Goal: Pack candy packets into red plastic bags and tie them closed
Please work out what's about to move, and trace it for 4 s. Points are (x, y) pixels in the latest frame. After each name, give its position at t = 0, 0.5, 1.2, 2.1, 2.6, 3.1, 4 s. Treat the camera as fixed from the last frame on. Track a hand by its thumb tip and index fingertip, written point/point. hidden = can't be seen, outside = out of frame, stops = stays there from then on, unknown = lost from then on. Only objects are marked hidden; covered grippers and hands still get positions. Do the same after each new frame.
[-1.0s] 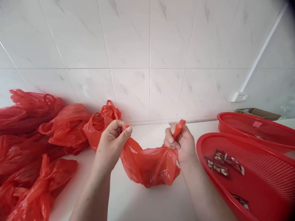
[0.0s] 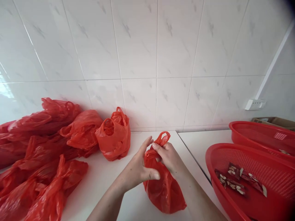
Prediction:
red plastic bag: (164, 186) (162, 187) (164, 184) (173, 196) (95, 220) (42, 205) (19, 212)
left hand: (161, 172)/(152, 139) (147, 146)/(152, 157) (152, 158)/(150, 159) outside/(175, 170) (98, 195)/(112, 189) (58, 184)/(57, 163) (116, 114)/(116, 107)
right hand: (152, 143)/(155, 154) (160, 143)/(150, 155) (159, 154)/(151, 147) (173, 149)/(171, 149) (170, 152)/(169, 151) unknown

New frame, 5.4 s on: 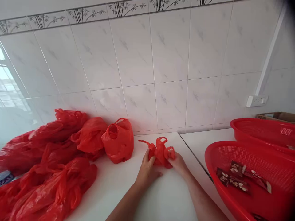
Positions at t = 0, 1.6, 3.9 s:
red plastic bag: (162, 156) (155, 164) (166, 187)
red plastic bag: (154, 151) (140, 146) (140, 146)
left hand: (156, 171)/(157, 156) (136, 157)/(137, 154) unknown
right hand: (167, 154)/(168, 151) (184, 171)/(182, 158) (177, 172)/(173, 173)

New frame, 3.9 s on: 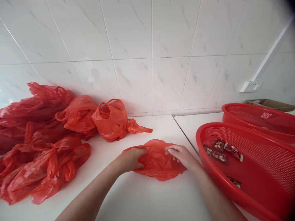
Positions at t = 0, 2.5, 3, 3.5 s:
bunch of dark red candy packets: (221, 150) (222, 148) (206, 142) (182, 133)
right hand: (169, 149)/(165, 150) outside unknown

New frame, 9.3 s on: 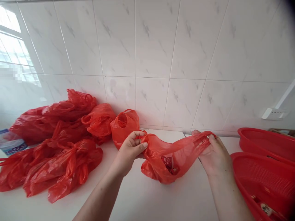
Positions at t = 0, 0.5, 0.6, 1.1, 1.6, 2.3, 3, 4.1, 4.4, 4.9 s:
red plastic bag: (170, 160) (174, 192) (171, 196) (177, 195) (175, 193) (166, 160) (166, 172) (75, 217) outside outside
left hand: (147, 142)/(145, 137) (155, 146)/(153, 141) (156, 147)/(154, 141) (178, 174)/(171, 156) (169, 160)/(168, 152) (155, 143)/(157, 144) (157, 153)/(156, 154) (99, 192)/(105, 178) outside (15, 200)/(0, 193)
right hand: (210, 134)/(209, 136) (172, 158)/(169, 141) (161, 163)/(163, 153) (183, 149)/(175, 151) (167, 145)/(165, 152) (167, 134)/(155, 138) (166, 143)/(159, 139) unknown

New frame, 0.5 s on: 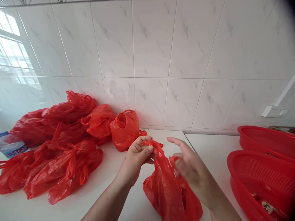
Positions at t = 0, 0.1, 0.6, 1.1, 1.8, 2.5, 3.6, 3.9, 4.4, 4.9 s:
red plastic bag: (170, 189) (166, 194) (174, 193) (172, 191) (164, 159) (164, 171) (73, 216) outside outside (17, 195)
red plastic bag: (143, 133) (143, 133) (143, 133) (143, 133) (143, 133) (143, 133) (143, 133) (143, 133) (143, 133) (144, 149)
left hand: (154, 145)/(152, 140) (155, 146)/(153, 141) (176, 173)/(170, 155) (168, 159)/(167, 151) (155, 142)/(156, 144) (156, 153)/(156, 154) (98, 193)/(105, 178) outside (16, 202)/(1, 195) (96, 179)/(94, 171)
right hand: (170, 157)/(167, 141) (160, 162)/(161, 152) (181, 148)/(174, 150) (165, 144)/(164, 151) (166, 134)/(154, 137) (165, 142)/(158, 139) unknown

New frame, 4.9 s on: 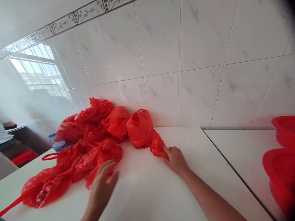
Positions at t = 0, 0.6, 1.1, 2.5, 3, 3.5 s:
red plastic bag: (159, 146) (167, 158) (175, 168) (186, 169) (194, 170) (182, 178)
left hand: (118, 172)/(116, 165) (162, 152)/(161, 154) (168, 159)/(166, 160) (171, 174)/(170, 160) (164, 165)/(163, 165) (170, 182)/(168, 168)
right hand: (167, 156)/(163, 147) (177, 184)/(176, 189) (179, 173)/(180, 168) (212, 158)/(212, 151) unknown

